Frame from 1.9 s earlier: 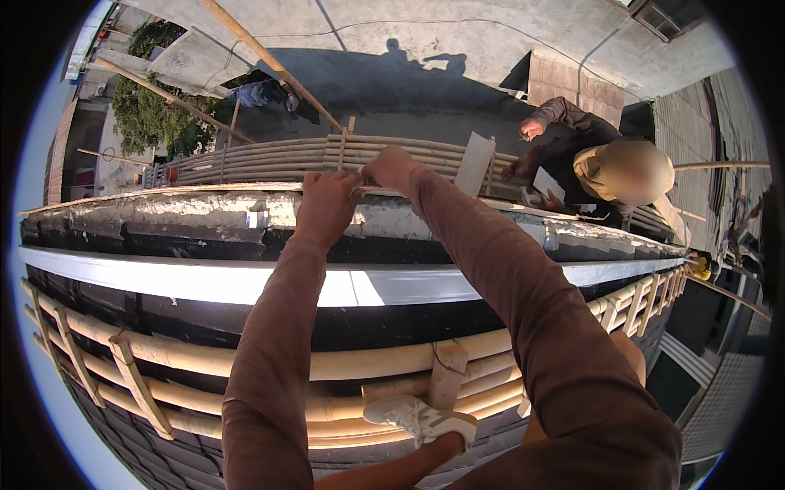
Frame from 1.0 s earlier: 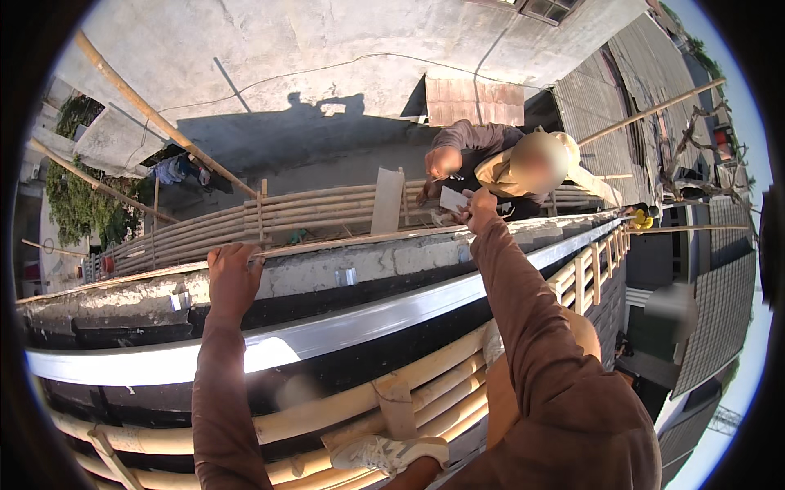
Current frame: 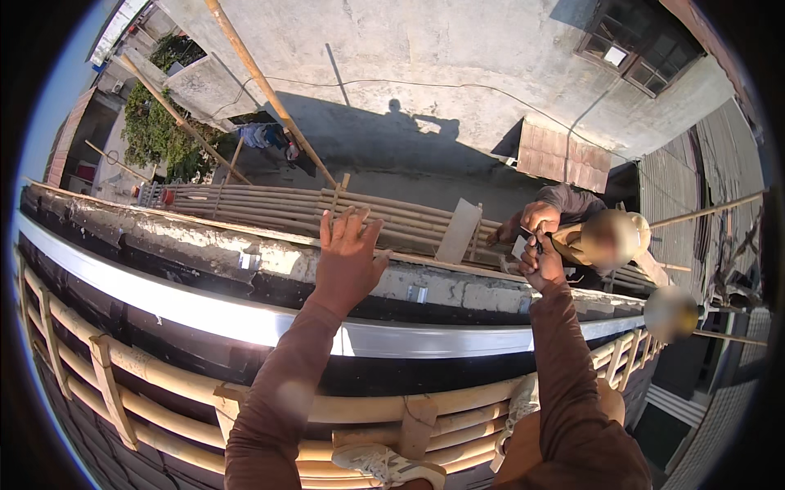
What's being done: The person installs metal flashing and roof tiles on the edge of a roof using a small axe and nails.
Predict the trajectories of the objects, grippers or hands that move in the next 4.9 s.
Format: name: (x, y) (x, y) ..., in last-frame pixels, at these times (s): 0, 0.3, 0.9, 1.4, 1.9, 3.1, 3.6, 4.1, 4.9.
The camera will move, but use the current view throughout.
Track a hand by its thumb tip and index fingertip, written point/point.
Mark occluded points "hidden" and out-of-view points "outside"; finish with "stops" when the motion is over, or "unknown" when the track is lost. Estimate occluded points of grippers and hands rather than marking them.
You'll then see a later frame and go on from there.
bunch of dark nails: (538, 243) (534, 244) (473, 302) (441, 416) outside hidden hidden hidden hidden
left hand: (391, 251)/(381, 223) (521, 229)/(524, 239) (453, 270)/(471, 279) (424, 387)/(445, 404) outside unknown
right hand: (544, 230)/(535, 243) (537, 235)/(529, 246) (468, 306)/(465, 313) (508, 424)/(498, 435) outside (572, 489)/(586, 466) (67, 323)/(86, 321) (64, 343)/(73, 326) (61, 314)/(63, 284)

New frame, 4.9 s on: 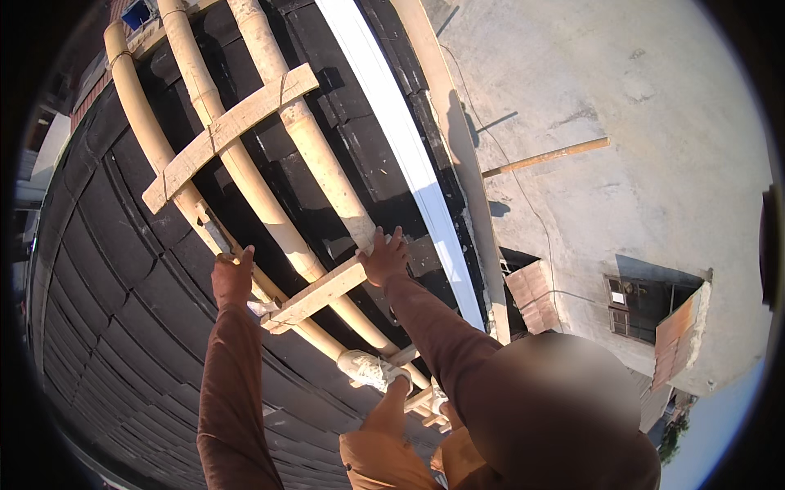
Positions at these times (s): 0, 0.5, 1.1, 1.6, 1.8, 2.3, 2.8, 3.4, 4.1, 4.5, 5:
small axe with wooden handle: (224, 249) (224, 255) (217, 254) (307, 191) (298, 183) (288, 171) (304, 179) (311, 184) (407, 273) (434, 371) (442, 361)
left hand: (250, 250)/(233, 261) (235, 248)/(215, 257) (219, 233)/(206, 236) (321, 161)/(315, 159) (317, 145)/(309, 149) (309, 141)/(302, 142) (318, 155)/(312, 157) (327, 160)/(323, 164) (410, 293)/(402, 285) (413, 338)/(430, 308) (304, 184)/(315, 161)
right hand: (358, 253)/(382, 227) (351, 258)/(376, 232) (343, 260)/(366, 232) (337, 256)/(362, 228) (335, 255)/(359, 228) (339, 255)/(362, 228) (344, 257)/(366, 230) (343, 257)/(363, 228) (413, 272)/(384, 297) (438, 356)/(431, 356) (448, 340)/(439, 342)

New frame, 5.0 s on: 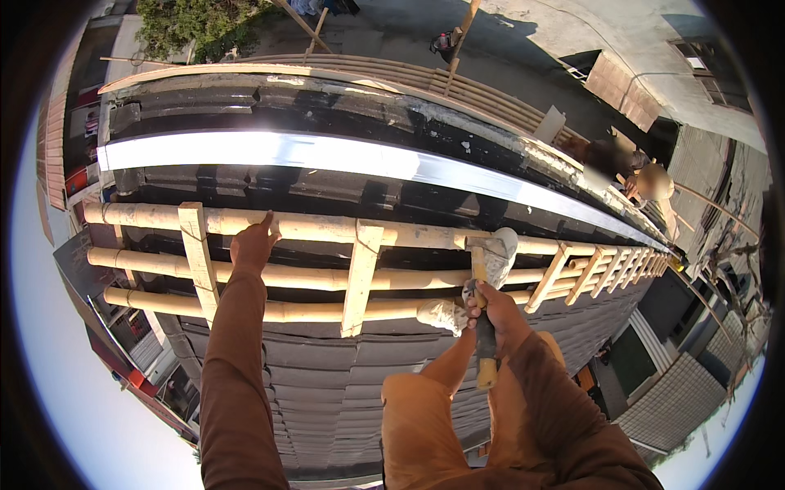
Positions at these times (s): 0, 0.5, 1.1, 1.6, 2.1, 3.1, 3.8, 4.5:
small axe with wooden handle: (482, 306) (479, 288) (510, 209) (516, 159) (417, 109) (415, 92) (432, 66) (429, 72)
bunch of dark nails: hidden hidden hidden (360, 119) (380, 137) (353, 103) hidden hidden
single nail: hidden hidden hidden hidden hidden (388, 115) (345, 42) (328, 77)
left hand: (277, 236)/(269, 211) (277, 239)/(268, 212) (277, 238)/(269, 214) (363, 78)/(378, 93) (373, 105)/(395, 106) (379, 109)/(381, 101) (347, 43)/(344, 43) (334, 75)/(329, 78)
right hand: (479, 282)/(471, 288) (472, 262)/(466, 265) (505, 196)/(495, 198) (493, 168)/(498, 168) (394, 142)/(411, 131) (398, 119)/(413, 111) (412, 75)/(426, 81) (424, 85)/(433, 85)

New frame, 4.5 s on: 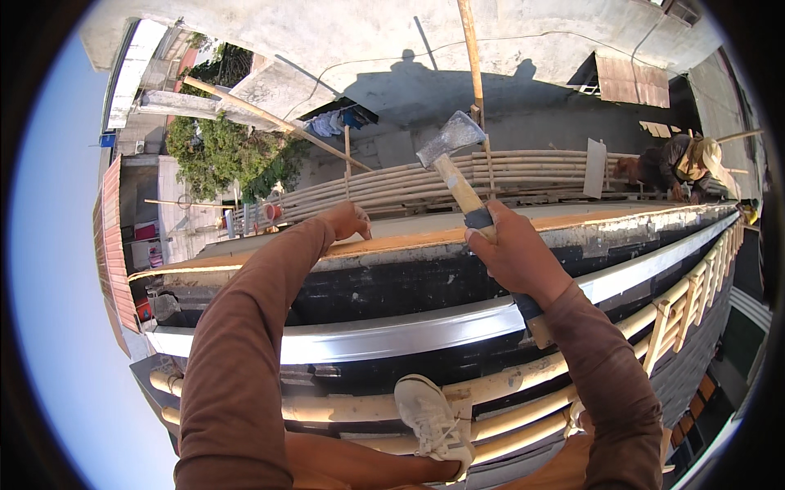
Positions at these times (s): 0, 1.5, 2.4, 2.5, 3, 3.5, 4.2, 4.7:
small axe with wooden handle: (476, 211) (417, 185) (409, 211) (409, 204) (421, 205) (426, 220) (413, 171) (419, 145)
left hand: (373, 225)/(370, 229) (373, 230)/(372, 231) (376, 230)/(372, 232) (376, 229)/(373, 231) (372, 232)/(371, 232) (347, 238)/(348, 239) (340, 237)/(339, 236) (339, 235)/(340, 238)
right hand: (475, 234)/(486, 225) (419, 190)/(423, 188) (414, 207)/(418, 202) (415, 199)/(418, 191) (427, 208)/(433, 203) (430, 221)/(440, 216) (414, 178)/(422, 174) (418, 173)/(420, 171)

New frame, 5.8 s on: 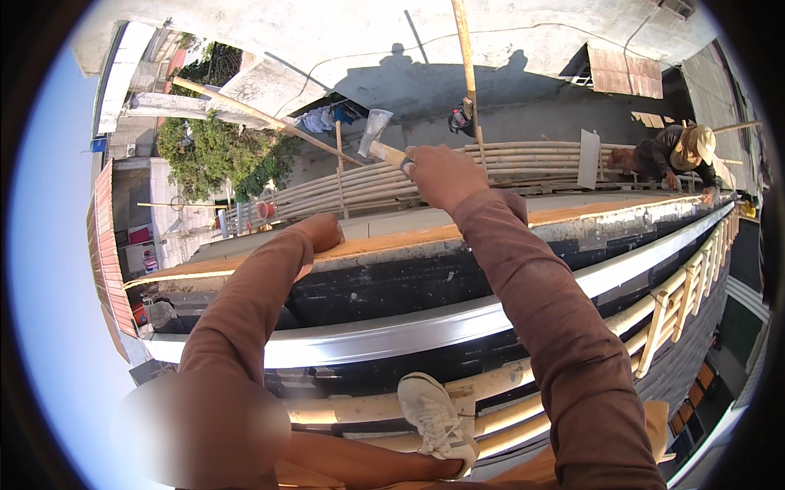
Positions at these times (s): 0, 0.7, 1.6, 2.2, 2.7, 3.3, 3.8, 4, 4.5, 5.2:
small axe with wooden handle: (407, 165) (407, 166) (396, 197) (390, 191) (542, 171) (682, 217) (675, 207) (674, 215) (671, 210) (693, 226)
bunch of dark nails: hidden hidden hidden hidden hidden (589, 198) (629, 256) (644, 258) (640, 250) (625, 282)
left hand: (330, 241)/(332, 241) (336, 242)/(329, 243) (329, 239)/(327, 240) (328, 239)/(328, 240) (338, 222)/(335, 223) (566, 142)/(600, 142) (621, 202)/(643, 190) (635, 213)/(656, 197) (625, 206)/(645, 196) (630, 235)/(650, 262)
right hand: (416, 175)/(415, 170) (415, 179)/(418, 178) (402, 195)/(408, 190) (395, 201)/(402, 196) (552, 194)/(557, 178) (658, 255)/(659, 235) (650, 252)/(669, 241) (650, 261)/(664, 247) (653, 247)/(661, 225) (670, 242)/(674, 241)

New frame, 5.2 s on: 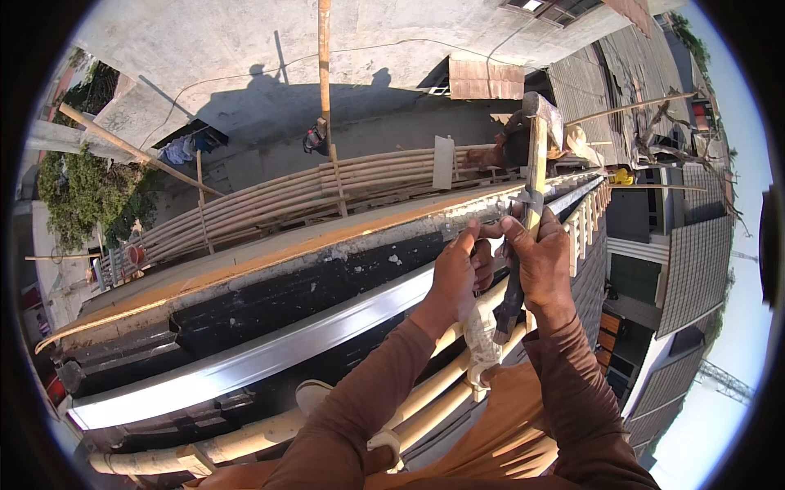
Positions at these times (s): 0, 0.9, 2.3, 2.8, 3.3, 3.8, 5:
small axe with wooden handle: (534, 202) (547, 252) (532, 256) (505, 246) (384, 247) (224, 397) (200, 444)
bunch of dark nails: (476, 260) (477, 263) (439, 231) (65, 227) (166, 486) (208, 480) (219, 467)
left hand: (474, 221)/(497, 239) (499, 255)/(498, 242) (452, 233)/(440, 228) (78, 213)/(80, 228) (157, 476)/(163, 477) (199, 475)/(205, 476) (210, 462)/(217, 464)
right hand: (511, 218)/(517, 218) (542, 241)/(532, 243) (539, 264)/(517, 255) (513, 266)/(499, 259) (390, 290)/(396, 273) (250, 411)/(235, 395) (217, 447)/(192, 435)

